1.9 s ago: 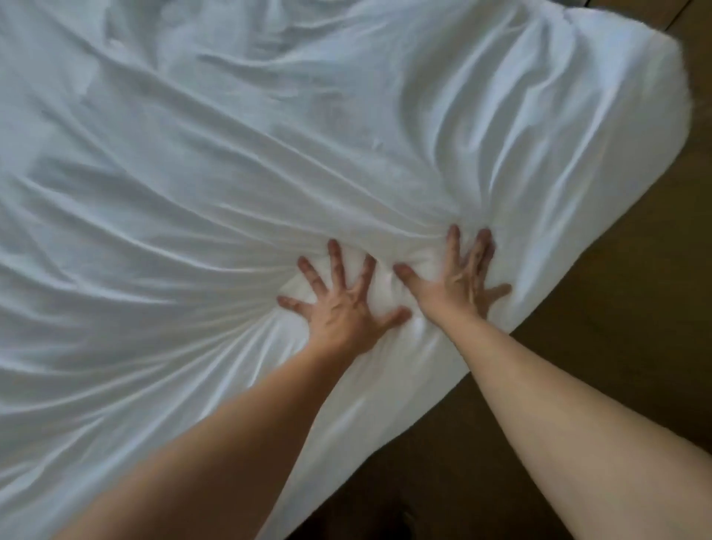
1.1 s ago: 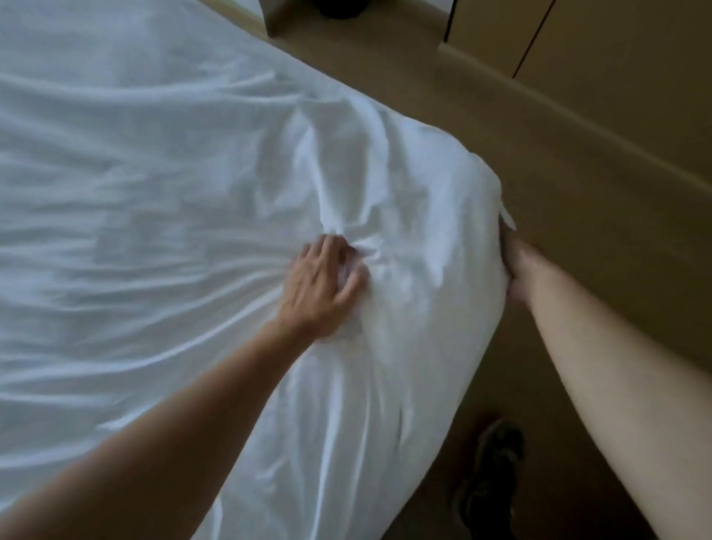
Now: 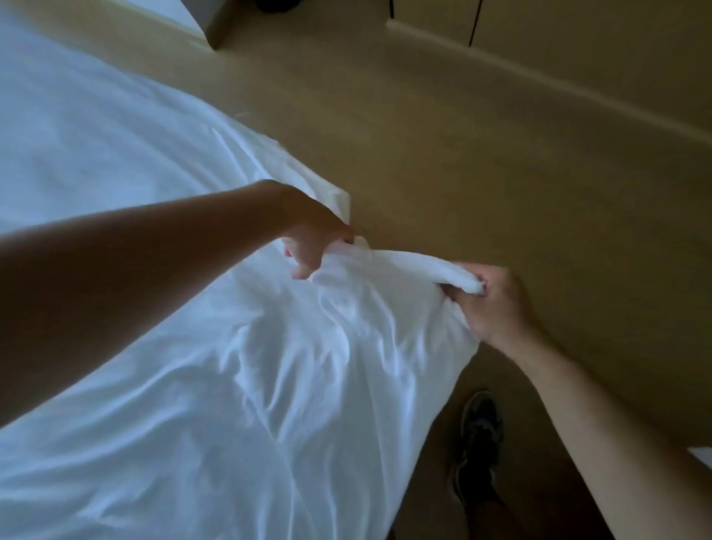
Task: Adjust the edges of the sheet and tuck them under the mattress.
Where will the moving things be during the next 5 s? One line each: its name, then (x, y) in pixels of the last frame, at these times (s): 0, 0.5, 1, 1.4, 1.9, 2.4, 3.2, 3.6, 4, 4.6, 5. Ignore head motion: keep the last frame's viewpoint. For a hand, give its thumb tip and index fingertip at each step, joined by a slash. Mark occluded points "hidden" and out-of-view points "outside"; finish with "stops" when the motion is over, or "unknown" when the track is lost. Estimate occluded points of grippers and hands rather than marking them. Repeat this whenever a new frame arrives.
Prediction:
white sheet: (211, 323) (233, 312) (216, 289) (236, 287) (224, 291) (266, 320) (185, 320) (173, 336) (166, 322) (59, 265) (18, 228)
left hand: (297, 276)/(340, 248) (330, 258)/(333, 234) (313, 237)/(298, 224) (363, 252)/(341, 259) (372, 245)/(381, 259) (378, 236)/(380, 244) (358, 339)/(313, 290) (367, 375)/(320, 334) (325, 260)/(293, 237) (183, 209)/(154, 198) (141, 143)/(87, 173)
right hand: (441, 285)/(429, 278) (468, 297)/(469, 307) (372, 257)/(411, 272) (391, 285)/(419, 278) (402, 249)/(413, 279) (474, 256)/(500, 297) (444, 293)/(467, 308) (415, 321)/(454, 338) (341, 280)/(335, 235) (200, 192)/(221, 158) (130, 142)/(177, 150)

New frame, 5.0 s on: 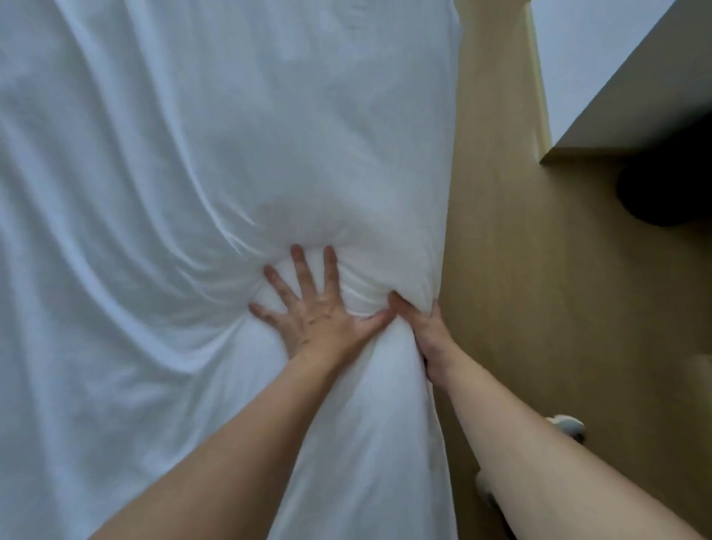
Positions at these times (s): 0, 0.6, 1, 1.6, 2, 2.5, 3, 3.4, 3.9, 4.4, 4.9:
white sheet: (217, 239) (273, 59) (299, 19) outside outside outside outside outside outside outside outside
left hand: (393, 306)/(325, 249) (425, 125)/(330, 101) (423, 38)/(349, 9) outside outside outside outside outside outside outside outside
right hand: (387, 294)/(409, 290) (400, 95)/(403, 136) (416, 49)/(407, 91) outside outside outside outside outside outside outside outside

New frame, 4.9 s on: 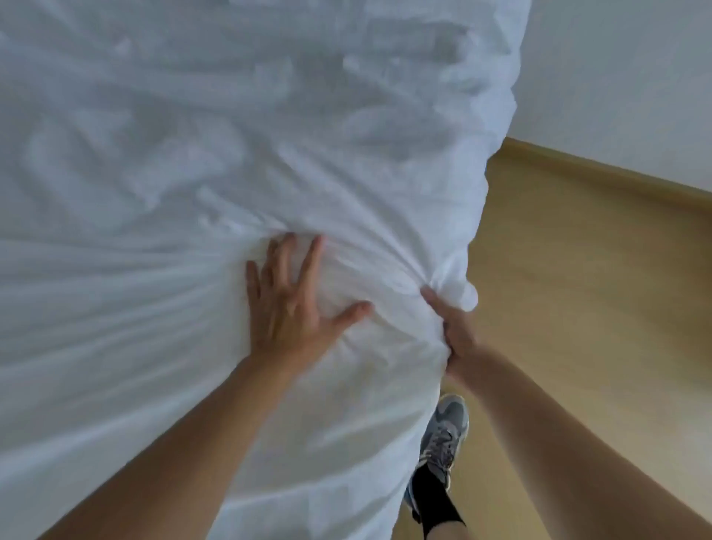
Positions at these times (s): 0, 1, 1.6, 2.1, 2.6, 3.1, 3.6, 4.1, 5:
white sheet: (234, 228) (294, 21) outside outside (263, 42) (240, 20) (156, 21) (129, 317) outside
left hand: (369, 302)/(312, 238) (416, 67)/(364, 49) outside outside (485, 1)/outside (400, 106)/(343, 160) outside/(359, 24) (224, 366)/(252, 391) (139, 353)/(192, 375)
right hand: (409, 291)/(401, 286) (469, 47)/(467, 61) outside outside outside outside (483, 24)/(423, 10) (297, 179)/(229, 131) (250, 248)/(215, 213)

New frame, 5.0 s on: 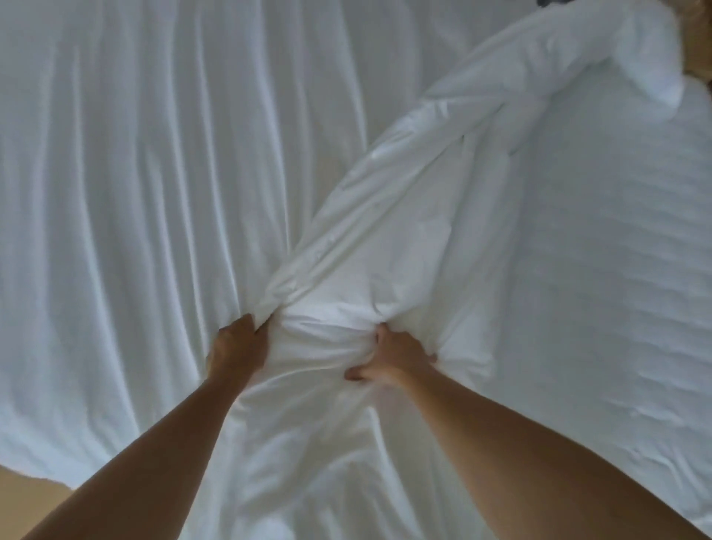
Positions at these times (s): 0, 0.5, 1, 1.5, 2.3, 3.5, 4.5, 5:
white sheet: (250, 239) (300, 193) (375, 113) (420, 79) (378, 50) (399, 35) (374, 85) (374, 139)
left hand: (269, 311)/(256, 338) (330, 260)/(309, 274) (436, 127)/(394, 123) (440, 65)/(423, 84) (394, 53)/(371, 35) (380, 30)/outside (432, 81)/(400, 78) (389, 144)/(362, 146)
right hand: (345, 378)/(380, 333) (354, 331)/(379, 323) (458, 136)/(465, 124) (523, 1)/outside (450, 17)/(490, 1) (411, 7)/(427, 2) (413, 45)/(423, 35) (499, 170)/(498, 189)

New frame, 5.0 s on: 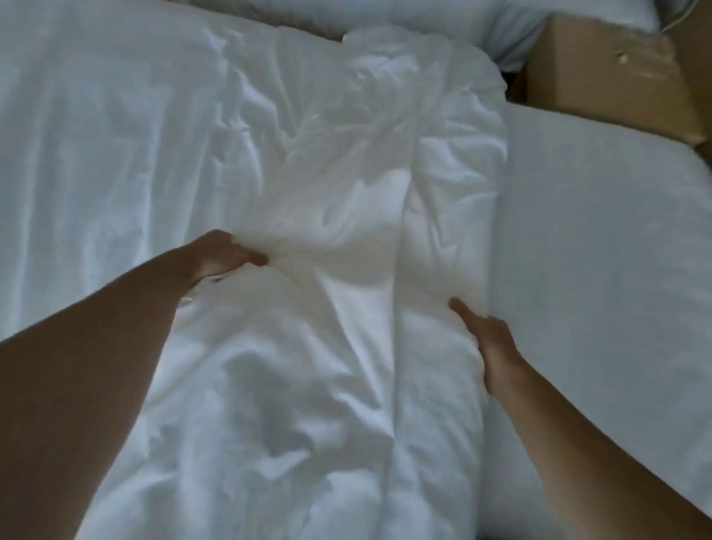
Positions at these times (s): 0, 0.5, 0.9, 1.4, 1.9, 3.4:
white sheet: (256, 262) (108, 444) outside outside outside outside
left hand: (277, 270)/(250, 263) outside outside outside outside outside
right hand: (443, 301)/(446, 317) outside outside outside outside outside

